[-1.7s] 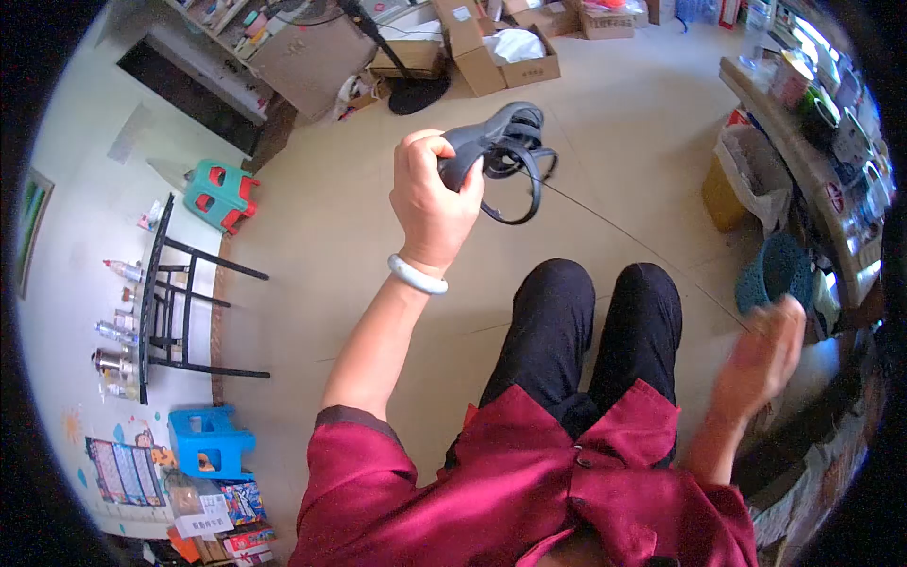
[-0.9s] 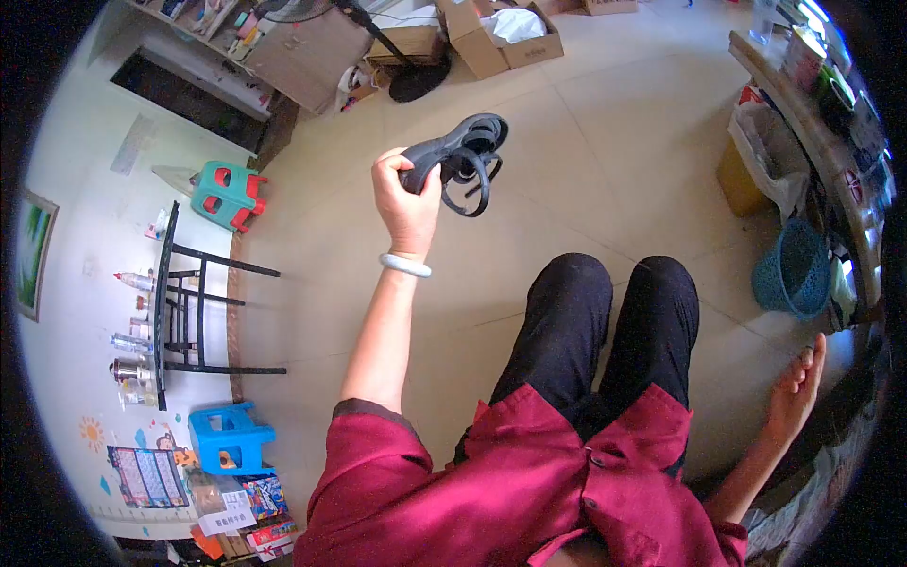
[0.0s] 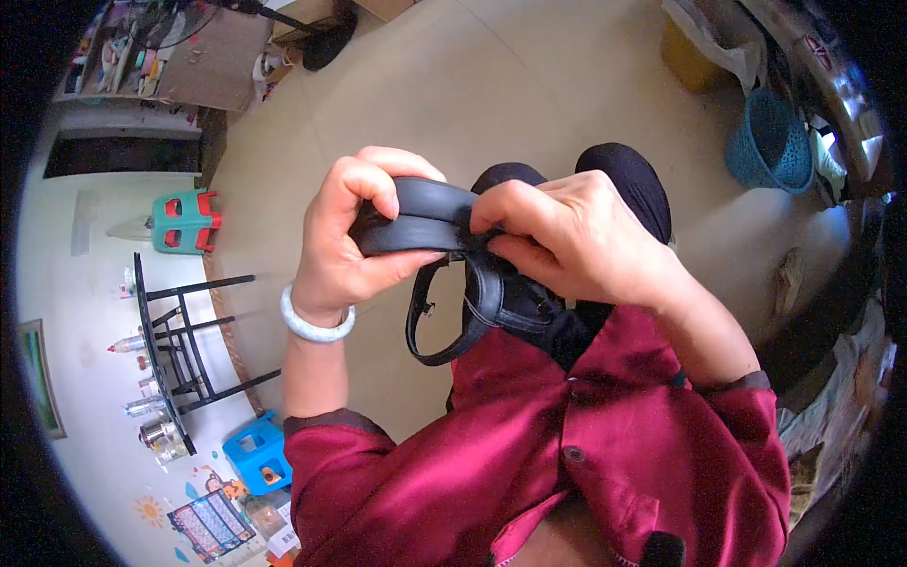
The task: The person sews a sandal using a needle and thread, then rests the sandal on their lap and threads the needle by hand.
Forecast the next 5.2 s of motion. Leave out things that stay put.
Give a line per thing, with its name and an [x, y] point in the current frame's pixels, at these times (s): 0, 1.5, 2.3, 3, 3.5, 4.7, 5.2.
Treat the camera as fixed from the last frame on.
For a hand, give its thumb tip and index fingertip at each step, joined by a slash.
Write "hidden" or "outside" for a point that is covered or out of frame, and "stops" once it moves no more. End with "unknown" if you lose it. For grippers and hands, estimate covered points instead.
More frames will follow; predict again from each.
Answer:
black strappy sandal: [461, 248] [499, 265] [517, 285] [457, 165] [349, 127] [476, 184] [428, 153]
sewing needle with thread: hidden [536, 256] [569, 212] [728, 340] [737, 391] [653, 205] [726, 200]
left hand: [440, 254]/[389, 208] [476, 262]/[440, 221] [470, 265]/[441, 219] [369, 187]/[344, 188] [306, 172]/[282, 188] [387, 207]/[354, 195] [352, 189]/[314, 193]
right hand: [506, 240]/[498, 217] [543, 265]/[542, 275] [577, 205]/[565, 230] [758, 380]/[746, 393] [783, 399]/[770, 408] [666, 180]/[661, 204] [764, 117]/[747, 98]

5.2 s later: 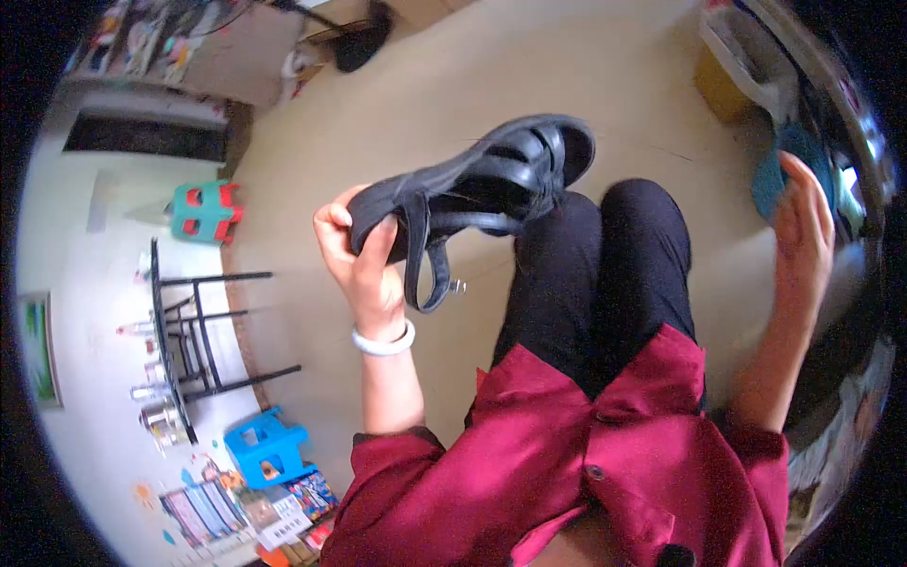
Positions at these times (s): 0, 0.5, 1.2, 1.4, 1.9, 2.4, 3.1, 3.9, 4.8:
black strappy sandal: [472, 187] [376, 138] [294, 148] [289, 170] [316, 182] [464, 178] [504, 189] [513, 189] [535, 218]
sewing needle with thread: [756, 254] [790, 249] [817, 303] [801, 296] [724, 269] [531, 221] [504, 216] [517, 235] [532, 264]
left hand: [390, 218]/[348, 216] [329, 195]/[294, 216] [275, 173]/[254, 199] [269, 192]/[252, 213] [288, 208]/[268, 224] [424, 195]/[381, 199] [481, 211]/[437, 193] [498, 239]/[462, 236] [516, 276]/[482, 279]
right hand: [802, 177]/[787, 154] [815, 241]/[802, 216] [836, 298]/[838, 269] [848, 342]/[855, 329] [859, 345]/[863, 328] [546, 244]/[547, 242] [524, 227]/[515, 213] [530, 245]/[518, 245] [540, 267]/[536, 265]

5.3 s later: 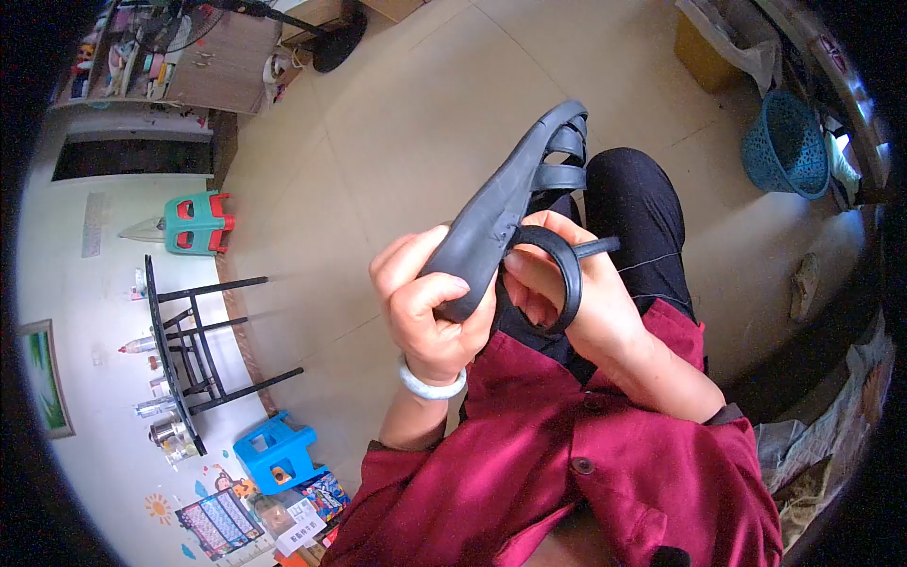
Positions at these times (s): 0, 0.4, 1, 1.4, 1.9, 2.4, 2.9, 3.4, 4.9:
black strappy sandal: [506, 203] [504, 195] [456, 161] [474, 164] [479, 170] [486, 172] [452, 162] [502, 190] [528, 220]
sewing needle with thread: [505, 248] [506, 239] [442, 177] [461, 188] [469, 196] [472, 208] [435, 198] [496, 243] hidden
left hand: [488, 264]/[451, 273] [484, 255]/[448, 265] [450, 202]/[405, 214] [464, 216]/[420, 228] [476, 224]/[421, 244] [482, 234]/[416, 258] [443, 223]/[373, 249] [486, 252]/[428, 279] [500, 279]/[489, 300]
right hand: [509, 247]/[515, 246] [519, 252]/[516, 241] [501, 269]/[497, 219] [504, 250]/[491, 248] [589, 285]/[558, 315] [549, 282]/[539, 311] [598, 327]/[589, 286] [521, 257]/[513, 262] [523, 262]/[532, 231]

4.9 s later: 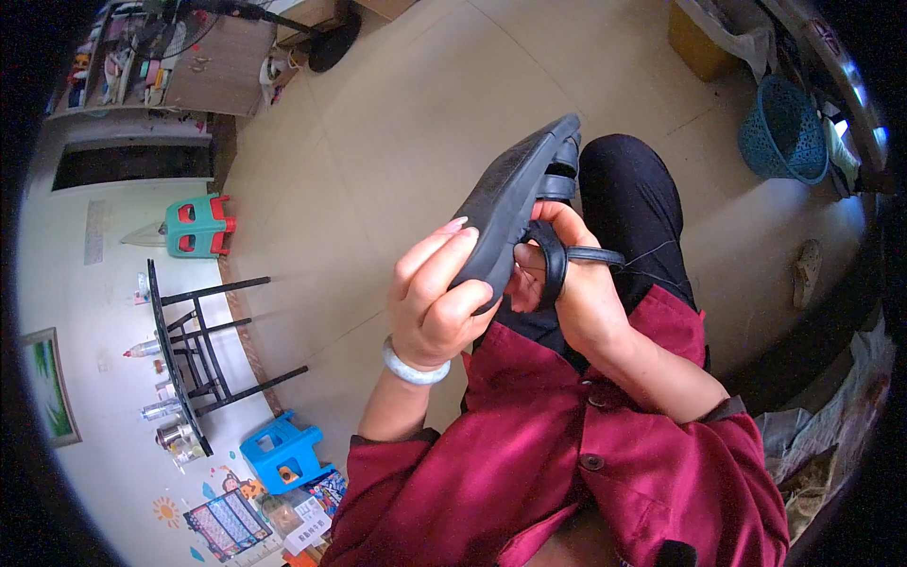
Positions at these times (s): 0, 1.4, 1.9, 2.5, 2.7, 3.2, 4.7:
black strappy sandal: [516, 203] [474, 171] [470, 142] [484, 180] [468, 180] [441, 184] [560, 244]
sewing needle with thread: hidden hidden [505, 104] [740, 49] [819, 89] hidden [584, 241]
left hand: [491, 263]/[477, 282] [468, 188]/[449, 177] [469, 145]/[436, 134] [458, 173]/[407, 134] [429, 159]/[383, 110] [399, 152]/[384, 111] [541, 227]/[544, 213]
right hand: [512, 245]/[522, 215] [509, 159]/[521, 148] [508, 90]/[518, 104] [769, 16]/[761, 8] [831, 90]/[825, 70] [860, 261]/[857, 258] [594, 244]/[580, 231]

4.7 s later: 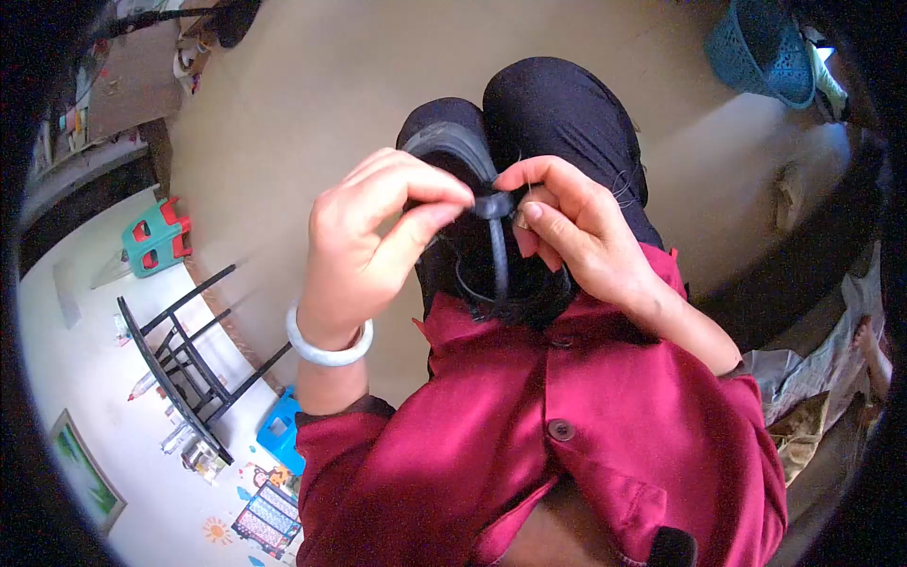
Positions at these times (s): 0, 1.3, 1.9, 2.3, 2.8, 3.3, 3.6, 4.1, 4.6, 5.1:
black strappy sandal: [482, 220] [492, 211] [491, 212] [494, 207] [493, 213] [497, 219] [513, 218] [523, 212] stops
sewing needle with thread: [516, 206] [532, 209] [527, 209] [524, 225] [475, 236] [504, 209] [515, 209] [523, 192] [523, 181] [528, 190]
left hand: [449, 208]/[450, 189] [444, 226]/[458, 215] [487, 226]/[492, 213] [490, 245]/[492, 245] [417, 309]/[412, 299] [410, 295]/[427, 229] [416, 305]/[435, 238] [425, 289]/[432, 209] [431, 271]/[430, 199] [428, 265]/[424, 201]
right hand: [529, 209]/[510, 193] [534, 201]/[520, 212] [535, 204]/[513, 212] [542, 214]/[524, 211] [549, 205]/[535, 205] [572, 252]/[538, 254] [594, 233]/[574, 241] [593, 227]/[573, 230] [592, 218]/[561, 199] [584, 268]/[548, 266]

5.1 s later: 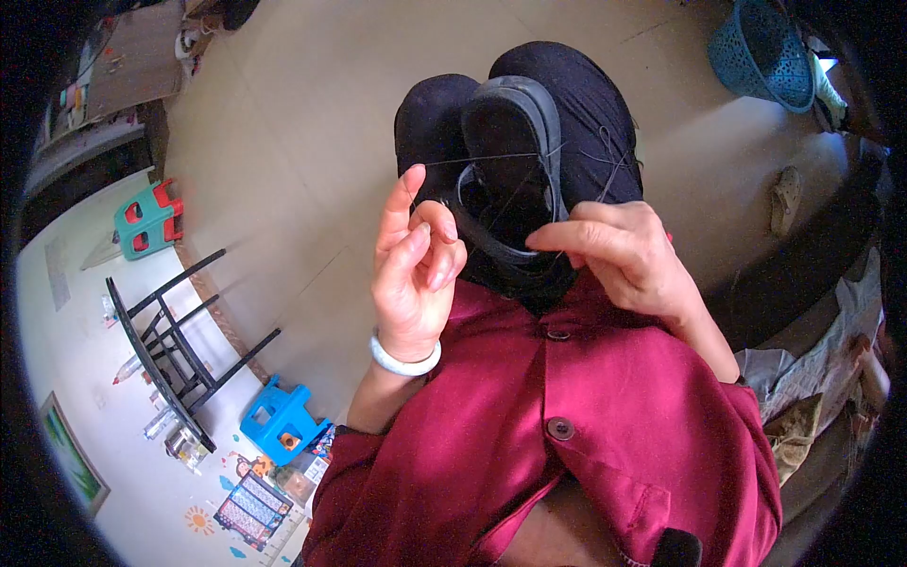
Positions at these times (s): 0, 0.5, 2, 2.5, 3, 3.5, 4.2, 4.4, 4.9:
sewing needle with thread: [524, 156] [521, 151] [521, 145] [525, 147] [525, 149] [526, 151] [529, 151] [525, 148] [576, 149]
left hand: [414, 232]/[414, 166] [421, 254]/[422, 167] [400, 236]/[402, 156] [410, 251]/[403, 158] [419, 249]/[434, 195] [399, 247]/[425, 192] [434, 247]/[433, 164] [420, 237]/[422, 157] [363, 187]/[374, 153]
right hand: [583, 243]/[545, 237] [590, 256]/[537, 226] [603, 188]/[583, 189] [602, 183]/[585, 191] [602, 187]/[586, 194] [600, 181]/[584, 189] [595, 157]/[579, 161] [599, 155]/[579, 160] [646, 145]/[627, 133]

